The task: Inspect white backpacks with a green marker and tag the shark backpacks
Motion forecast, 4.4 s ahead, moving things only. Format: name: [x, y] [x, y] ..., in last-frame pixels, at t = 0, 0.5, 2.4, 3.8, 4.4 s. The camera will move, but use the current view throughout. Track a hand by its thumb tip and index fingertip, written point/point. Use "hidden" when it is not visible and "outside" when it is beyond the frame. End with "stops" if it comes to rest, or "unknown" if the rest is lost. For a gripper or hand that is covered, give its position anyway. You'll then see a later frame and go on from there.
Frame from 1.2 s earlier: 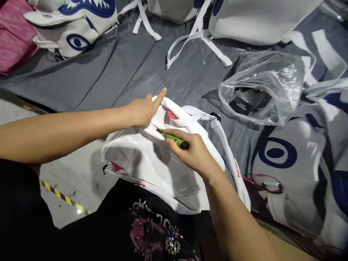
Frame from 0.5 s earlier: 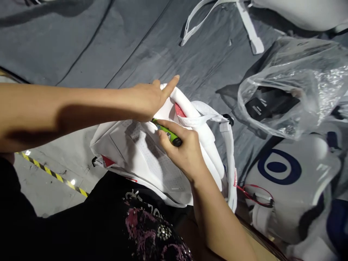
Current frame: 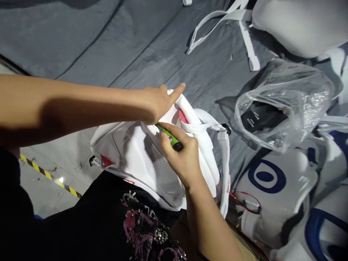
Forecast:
green marker: [170, 138] [168, 138] [226, 147] [275, 126] [188, 238]
white backpack with red accents: [155, 159] [153, 157] [159, 147] [159, 149] [159, 167]
black hang tags: hidden hidden hidden [295, 116] [178, 192]
left hand: [149, 119]/[182, 86] [153, 118]/[182, 86] [152, 110]/[177, 82] [157, 112]/[179, 81] [194, 187]/[187, 166]
right hand: [163, 137]/[159, 127] [162, 138]/[158, 126] [223, 141]/[215, 130] [280, 135]/[272, 129] [201, 219]/[187, 201]

